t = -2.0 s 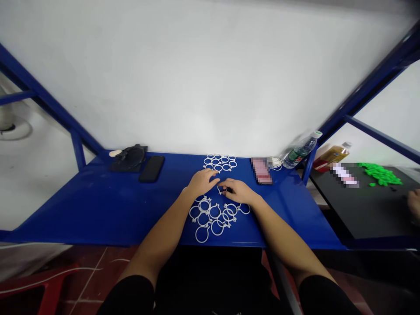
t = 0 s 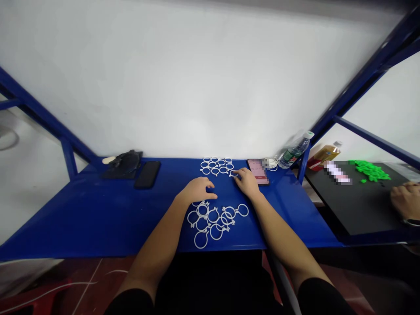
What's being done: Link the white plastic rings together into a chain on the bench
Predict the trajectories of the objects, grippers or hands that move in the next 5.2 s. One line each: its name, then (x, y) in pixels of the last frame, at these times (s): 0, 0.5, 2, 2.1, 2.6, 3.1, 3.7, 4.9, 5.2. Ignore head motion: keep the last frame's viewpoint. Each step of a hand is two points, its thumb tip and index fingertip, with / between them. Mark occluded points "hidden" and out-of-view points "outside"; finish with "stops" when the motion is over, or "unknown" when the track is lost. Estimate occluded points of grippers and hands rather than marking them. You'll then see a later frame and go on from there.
white plastic ring: hidden hidden (199, 186) (200, 185) (209, 179) (220, 181) (215, 180) (191, 161) (196, 160)
left hand: (216, 195)/(215, 189) (214, 194)/(213, 188) (203, 189)/(201, 185) (204, 185)/(201, 187) (214, 179)/(212, 182) (220, 181)/(222, 181) (217, 178)/(217, 179) (201, 171)/(193, 162) (205, 171)/(200, 161)
right hand: (236, 176)/(233, 172) (233, 177)/(231, 173) (234, 174)/(232, 172) (234, 173)/(232, 171) (233, 172)/(232, 171) (222, 183)/(219, 183) (225, 181)/(222, 182) (229, 186)/(226, 185) (228, 187)/(226, 186)

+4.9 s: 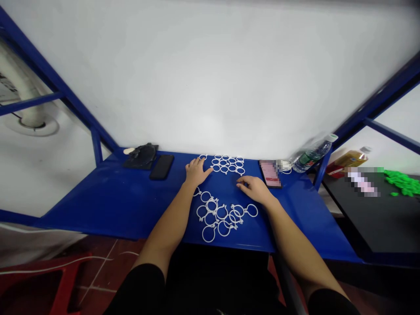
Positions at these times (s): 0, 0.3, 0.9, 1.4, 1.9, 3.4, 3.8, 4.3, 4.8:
white plastic ring: (205, 196) (205, 196) (205, 196) (205, 196) (205, 196) (226, 186) (228, 185) (229, 181) (199, 162)
white plastic ring: (196, 192) (196, 192) (196, 188) (194, 191) (189, 196) (189, 200) stops
left hand: (212, 168)/(205, 159) (216, 169)/(211, 159) (201, 185)/(198, 180) (204, 181)/(200, 176) (197, 193)/(196, 181) (225, 182)/(227, 181) (226, 182)/(228, 183) (231, 184)/(232, 175) (206, 170)/(200, 160)
right hand: (238, 185)/(236, 184) (238, 187)/(236, 185) (246, 199)/(245, 199) (235, 193)/(233, 189) (234, 192)/(232, 189) (232, 186)/(228, 184) (232, 186)/(230, 184) (237, 181)/(234, 178) (233, 185)/(230, 185)

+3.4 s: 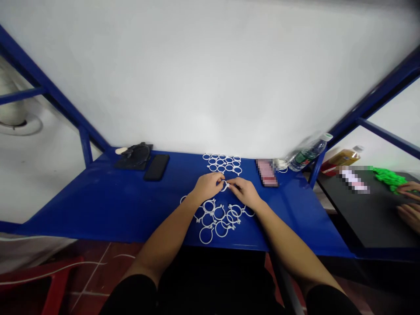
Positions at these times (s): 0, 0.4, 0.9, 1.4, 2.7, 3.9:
white plastic ring: (223, 186) (225, 185) (227, 181) (196, 162) (202, 162) (202, 162)
white plastic ring: (184, 200) (184, 200) (184, 200) (184, 200) (223, 177) (225, 182)
left hand: (222, 182)/(224, 181) (224, 181)/(226, 182) (228, 183)/(230, 175) (203, 169)/(197, 159) (222, 172)/(225, 172) (229, 178)/(230, 180)
right hand: (229, 186)/(225, 183) (230, 185)/(227, 184) (235, 180)/(232, 178) (230, 184)/(228, 185) (229, 176)/(227, 175) (230, 177)/(231, 175)

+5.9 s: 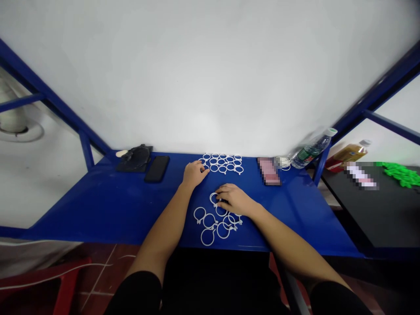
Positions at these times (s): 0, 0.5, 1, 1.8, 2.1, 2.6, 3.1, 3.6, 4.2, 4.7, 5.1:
white plastic ring: (215, 198) (223, 184) (233, 181) (225, 179) (206, 172) (204, 176) stops
white plastic ring: hidden (219, 198) (219, 198) (219, 198) (219, 198) (221, 194) (223, 182) (224, 181) (216, 178) (212, 173) (212, 172)
white plastic ring: (221, 210) (221, 210) (221, 210) (221, 210) (221, 210) (221, 210) (221, 210) (221, 210) (221, 210) (224, 203) (226, 200)
left hand: (208, 170)/(204, 172) (209, 166)/(208, 164) (230, 181)/(232, 178) (222, 173)/(222, 178) (205, 165)/(202, 171) (210, 168)/(206, 174) (224, 183)/(226, 181) (227, 184)/(229, 179) (217, 175)/(217, 166) (213, 177)/(211, 163) (210, 167)/(207, 158)
right hand: (217, 205)/(215, 201) (224, 186)/(221, 182) (228, 182)/(229, 185) (225, 184)/(225, 183) (225, 186)/(224, 184) (224, 192)/(221, 190) (227, 187)/(226, 187) (232, 180)/(231, 181) (225, 190)/(218, 186) (227, 193)/(221, 192) (234, 198)/(226, 197)

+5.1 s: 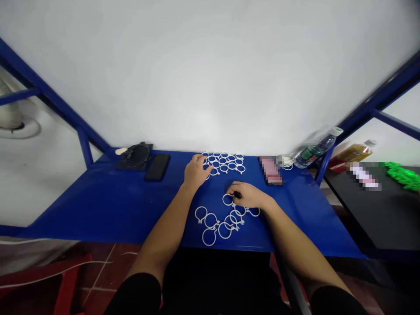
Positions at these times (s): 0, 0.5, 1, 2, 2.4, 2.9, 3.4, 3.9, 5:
white plastic ring: (228, 199) (225, 184) (225, 181) (213, 178) hidden hidden hidden hidden hidden
white plastic ring: (240, 210) (240, 210) (240, 210) (239, 209) (235, 199) (235, 186) (232, 184) (226, 177) (221, 175)
left hand: (212, 166)/(208, 157) (232, 190)/(231, 185) (228, 183)/(231, 178) (211, 174)/(208, 162) (220, 173)/(219, 163) (231, 182)/(231, 183) (229, 180)/(230, 183) (224, 175)/(224, 176) (212, 187)/(212, 185)
right hand: (236, 197)/(228, 196) (234, 188)/(232, 188) (233, 184)/(229, 182) (233, 204)/(232, 195) (232, 191)/(231, 188) (236, 181)/(230, 180) (234, 181)/(229, 177) (231, 178)/(228, 174) (207, 223)/(203, 213)

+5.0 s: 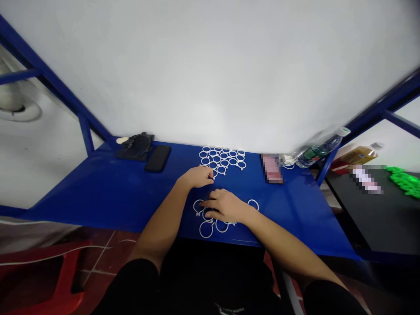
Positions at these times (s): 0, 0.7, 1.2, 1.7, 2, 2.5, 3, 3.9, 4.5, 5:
white plastic ring: (199, 206) (230, 169) (232, 175) (233, 173) (232, 174) (232, 168) stops
white plastic ring: (208, 214) (217, 202) (217, 202) (217, 202) (217, 202) (223, 192) (225, 185) (231, 177) (234, 174) (231, 176)
left hand: (212, 181)/(212, 179) (228, 170)/(229, 166) (230, 173)/(232, 174) (229, 175)/(229, 174) (221, 199)/(221, 188) (223, 193)/(220, 192) (227, 182)/(226, 185) (229, 174)/(232, 175) (229, 176)/(230, 178) (218, 162)/(218, 160)
right hand: (205, 216)/(201, 206) (232, 175)/(231, 177) (233, 174)/(232, 174) (235, 171)/(234, 172) (236, 171)/(234, 170) (234, 174)/(233, 170) (230, 180)/(228, 177) (235, 175)/(229, 173) (234, 177)/(233, 181) (234, 180)/(236, 182)

